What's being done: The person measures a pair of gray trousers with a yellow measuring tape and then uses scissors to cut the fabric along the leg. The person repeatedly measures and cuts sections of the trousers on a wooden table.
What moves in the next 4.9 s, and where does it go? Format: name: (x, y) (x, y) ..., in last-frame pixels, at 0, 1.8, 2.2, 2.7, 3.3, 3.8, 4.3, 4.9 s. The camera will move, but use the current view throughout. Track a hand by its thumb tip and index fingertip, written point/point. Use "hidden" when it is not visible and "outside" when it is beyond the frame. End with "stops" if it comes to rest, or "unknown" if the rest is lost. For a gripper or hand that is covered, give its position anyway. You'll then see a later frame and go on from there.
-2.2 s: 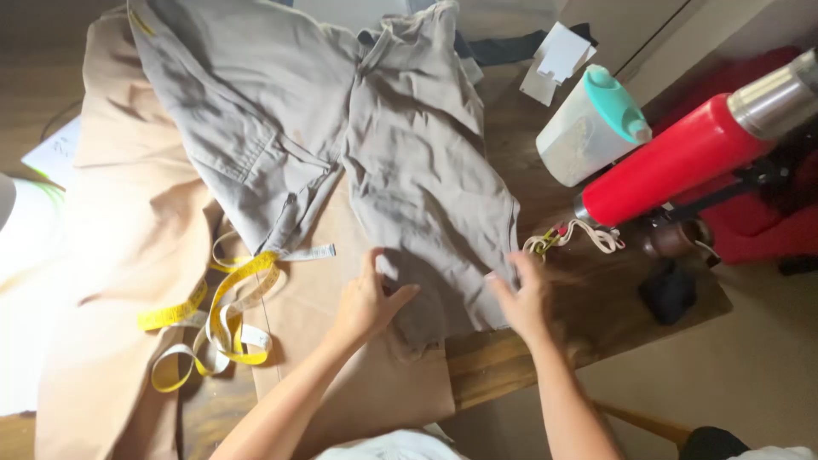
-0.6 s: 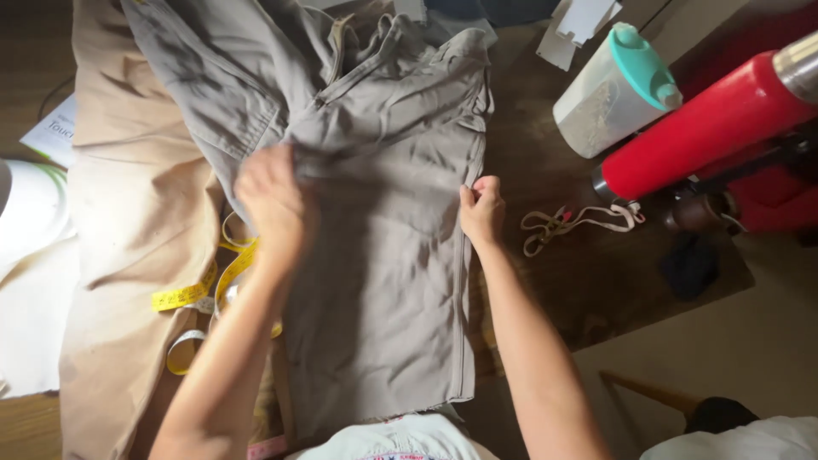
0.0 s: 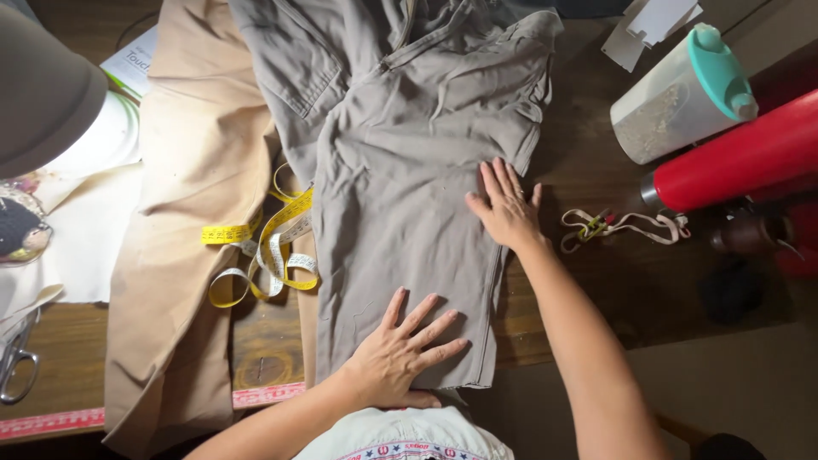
gray trousers: (377, 147) (377, 147) (377, 147) (391, 183) stops
large metal scissors: (18, 351) (65, 322) (425, 446) outside outside outside outside (483, 441)
left hand: (439, 408)/(468, 341) (95, 361)/(90, 357) (403, 457)/(417, 425) (433, 405)/(437, 377) (449, 399)/(450, 376) (445, 397)/(443, 379) (441, 391)/(440, 385) (465, 396)/(470, 382)
right hand: (469, 195)/(482, 163) (391, 417)/(385, 402) (428, 448)/(398, 414) outside outside outside outside (479, 449)/(453, 434)

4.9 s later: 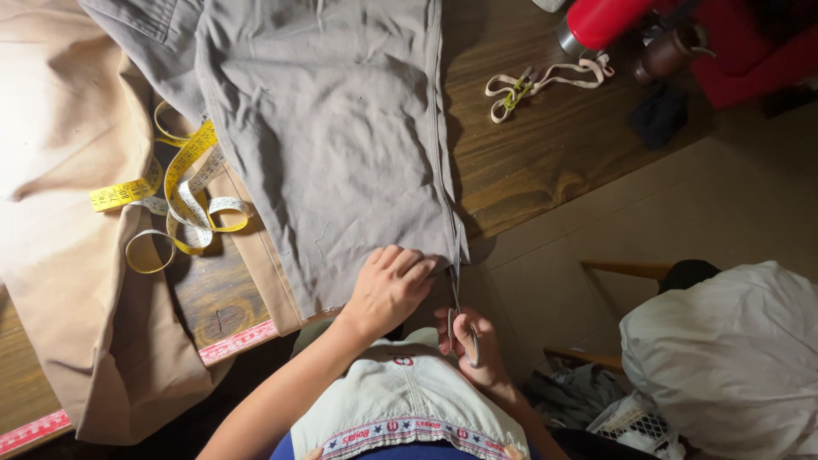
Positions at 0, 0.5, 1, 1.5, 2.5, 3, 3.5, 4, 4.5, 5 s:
gray trousers: (307, 102) (306, 97) (299, 90) (298, 71) (289, 51) stops
large metal scissors: (459, 307) (459, 315) (462, 283) (461, 253) (457, 221) (457, 223) (455, 222) (453, 197) (455, 204) (456, 176)
left hand: (433, 275)/(434, 261) (432, 276)/(438, 266) (435, 277)/(440, 273) (440, 277)/(447, 269) (390, 269)/(393, 253) outside unknown
right hand: (459, 317)/(436, 318) (448, 321)/(449, 338) (460, 289)/(447, 304) (457, 256)/(452, 280) (442, 233)/(450, 250) (446, 232)/(453, 253) (443, 230)/(452, 251) (449, 200)/(445, 223) (444, 209)/(449, 231) (449, 177)/(455, 208)

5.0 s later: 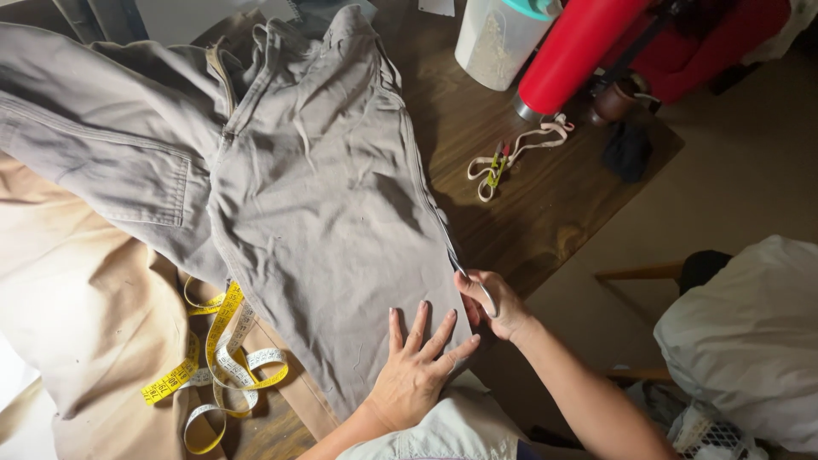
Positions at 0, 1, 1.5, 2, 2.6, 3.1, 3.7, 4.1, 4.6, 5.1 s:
yellow measuring tape: (215, 358) (215, 358) (215, 358) (215, 358) (215, 358) (184, 373) (423, 341) (414, 338) (339, 274) (313, 219)
large metal scissors: (460, 268) (441, 215) (432, 193) (426, 179) (482, 210) (473, 211) (481, 215) stops
left hand: (442, 363)/(475, 339) (455, 356)/(482, 339) (451, 352)/(477, 339) (457, 369)/(481, 349) (324, 390)/(308, 365) (272, 366)/(281, 356) (256, 358)/(214, 368) (294, 372)/(305, 345) (334, 271)/(321, 224) (386, 206)/(387, 176)
right hand: (455, 274)/(467, 298) (435, 212)/(443, 240) (429, 185)/(426, 214) (426, 173)/(426, 203) (477, 237)/(488, 220) (477, 244)/(472, 219) (765, 355)/(728, 344) (556, 206)/(551, 197) (398, 261)/(357, 225) (457, 362)/(451, 355)

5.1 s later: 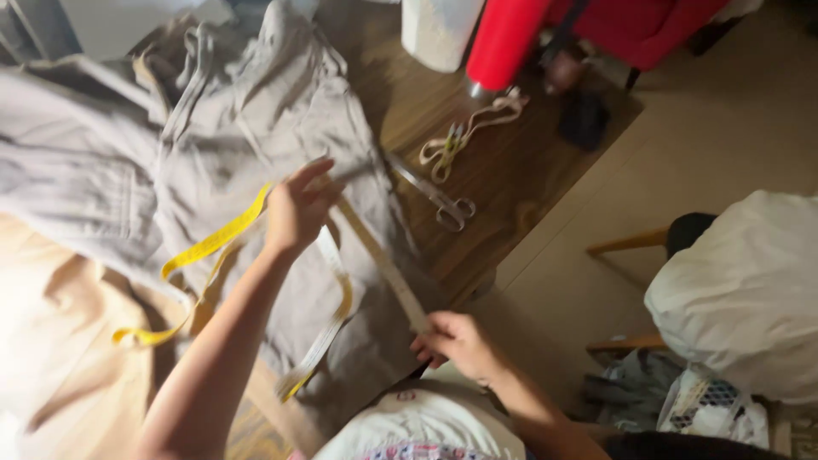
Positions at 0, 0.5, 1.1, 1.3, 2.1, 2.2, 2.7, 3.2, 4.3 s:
yellow measuring tape: (262, 211) (264, 224) (275, 218) (277, 217) (282, 222) (278, 221) (264, 233) (275, 187) (275, 187)
large metal scissors: (435, 195) (435, 195) (435, 195) (435, 195) (435, 195) (435, 195) (435, 195) (435, 195) (423, 181)
left hand: (333, 191)/(330, 162) (362, 185)/(354, 151) (374, 221)/(381, 212) (377, 223)/(371, 220) (392, 219)/(390, 195) (403, 252)/(384, 221) (389, 212)/(373, 187) (309, 174)/(318, 155) (409, 219)/(388, 186)
right hand: (420, 337)/(414, 331) (433, 339)/(440, 332) (427, 351)/(429, 339) (433, 347)/(434, 340) (433, 345)/(441, 351) (431, 347)/(439, 351) (441, 348)/(461, 347) (392, 318)/(389, 266) (440, 213)/(434, 193)

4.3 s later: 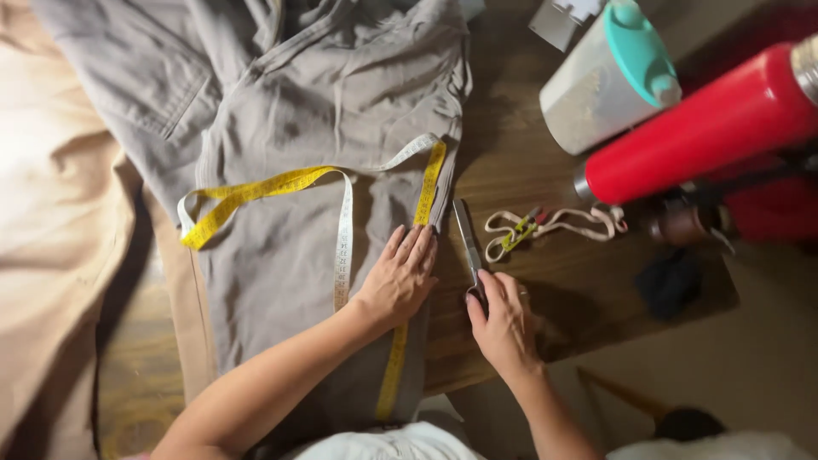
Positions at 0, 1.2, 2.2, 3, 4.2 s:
large metal scissors: (473, 258) (498, 223) (517, 347) (489, 237) (487, 215)
left hand: (436, 284)/(436, 241) (407, 235)/(403, 233) (425, 209)/(422, 197) (332, 206)/(303, 188) (441, 249)/(418, 214)
right hand: (469, 301)/(476, 278) (511, 224)/(499, 241) (555, 374)/(544, 367) (521, 271)/(498, 243) (508, 233)/(488, 222)

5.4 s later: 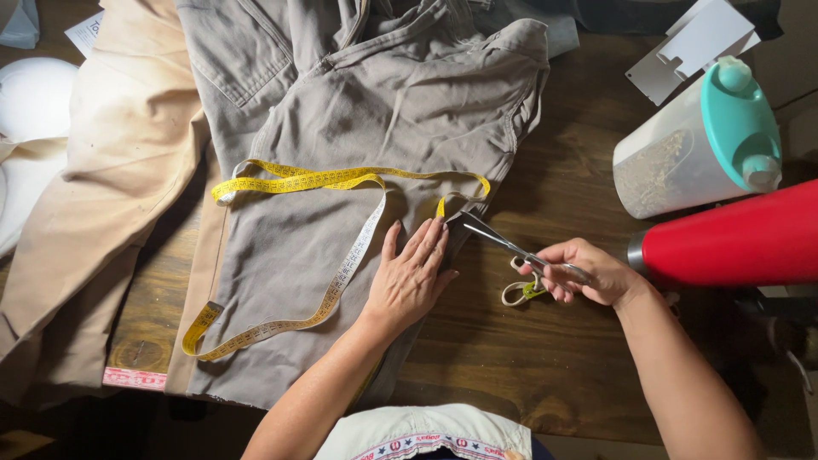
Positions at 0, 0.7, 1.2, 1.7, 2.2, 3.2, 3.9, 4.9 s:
yellow measuring tape: (364, 178) (364, 178) (364, 178) (364, 178) (364, 178) (364, 178) (380, 170) (400, 176)
large metal scissors: (527, 256) (519, 236) (501, 231) (511, 230) (480, 211) (482, 220) (583, 284) (583, 284)
left hand: (457, 273)/(447, 231) (461, 276)/(455, 230) (462, 277)/(457, 232) (462, 279)/(458, 234) (462, 276)/(459, 234) (455, 279)/(461, 247) (411, 309)/(399, 299) (366, 236)/(374, 190)
right hand: (541, 268)/(529, 273) (533, 244)/(522, 257) (511, 242)/(502, 249) (516, 262)/(515, 252) (500, 226)/(488, 234) (496, 252)/(495, 242) (529, 306)/(512, 282) (455, 292)/(457, 299)

